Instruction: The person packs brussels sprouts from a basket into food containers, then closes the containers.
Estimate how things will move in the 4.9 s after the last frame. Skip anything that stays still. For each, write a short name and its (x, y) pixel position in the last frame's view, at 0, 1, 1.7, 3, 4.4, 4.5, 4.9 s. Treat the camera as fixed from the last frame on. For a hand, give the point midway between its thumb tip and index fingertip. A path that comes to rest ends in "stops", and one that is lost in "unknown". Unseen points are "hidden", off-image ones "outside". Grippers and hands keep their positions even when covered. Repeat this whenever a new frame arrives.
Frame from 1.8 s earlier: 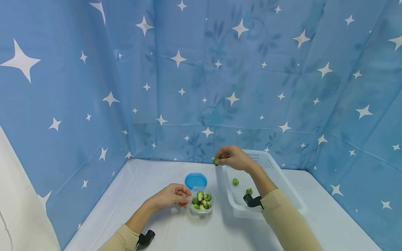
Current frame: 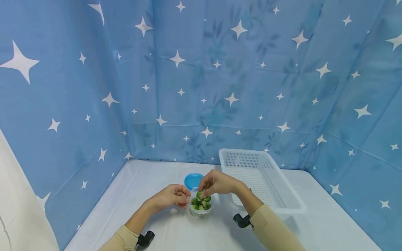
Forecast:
green brussels sprout: (200, 195) (201, 205) (200, 206) hidden hidden hidden hidden
right hand: (203, 196) (203, 207) (202, 208) (201, 180) (234, 154) (234, 155) (235, 161)

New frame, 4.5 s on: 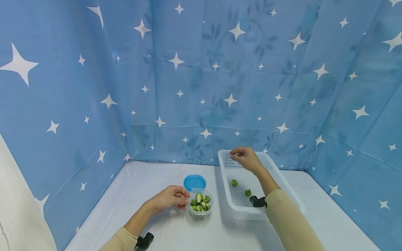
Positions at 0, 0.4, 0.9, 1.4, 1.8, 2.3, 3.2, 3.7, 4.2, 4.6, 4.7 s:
light green brussels sprout: (234, 183) (234, 183) (234, 183) (235, 185) (235, 187) (235, 188) (230, 169) (222, 161) (212, 163) (206, 167) (205, 168)
right hand: (233, 156) (234, 162) (235, 175) (238, 183) (239, 185) (239, 187) (234, 167) (226, 158) (216, 162) (212, 166) (209, 165)

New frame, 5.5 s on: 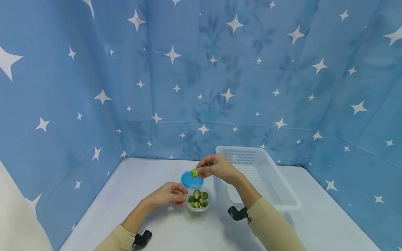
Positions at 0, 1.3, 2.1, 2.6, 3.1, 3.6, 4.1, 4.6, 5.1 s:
light green brussels sprout: (194, 173) (191, 199) stops
right hand: (200, 172) (195, 196) (195, 198) (195, 199) (197, 200) (196, 199) (198, 190) (202, 172) (215, 163)

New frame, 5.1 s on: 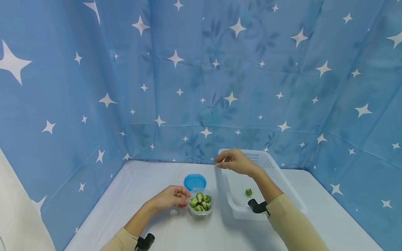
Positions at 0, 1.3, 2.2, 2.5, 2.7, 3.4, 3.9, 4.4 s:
dark green brussels sprout: (249, 192) (249, 192) (249, 192) (249, 192) (249, 192) (249, 192) (243, 185) (228, 169)
right hand: (218, 165) (238, 169) (244, 181) (248, 185) (250, 187) (251, 192) (246, 185) (230, 170)

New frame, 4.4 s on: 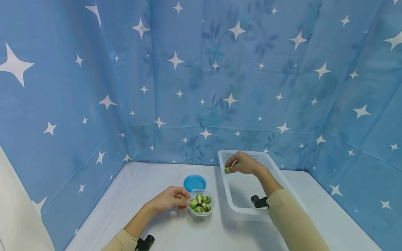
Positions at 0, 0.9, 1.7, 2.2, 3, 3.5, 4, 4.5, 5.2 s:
dark green brussels sprout: (227, 170) (203, 178) (200, 197) (202, 202) (201, 202) (201, 202) (199, 203) (199, 205) (197, 202)
right hand: (230, 171) (206, 180) (204, 199) (204, 205) (203, 204) (203, 204) (202, 205) (203, 206) (200, 204)

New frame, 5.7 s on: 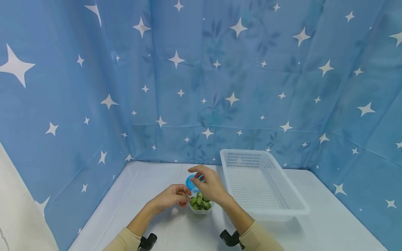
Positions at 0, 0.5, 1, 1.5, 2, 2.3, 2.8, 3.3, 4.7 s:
blue plastic container lid: (192, 182) (192, 182) (198, 182) (198, 178) (195, 172) (195, 177) (198, 186) (200, 194) (201, 200)
left hand: (193, 198) (190, 182) (191, 179) (192, 177) (188, 171) (188, 175) (191, 184) (194, 189) (196, 197)
right hand: (192, 176) (201, 174) (210, 180) (212, 178) (207, 172) (207, 174) (207, 181) (208, 184) (208, 189)

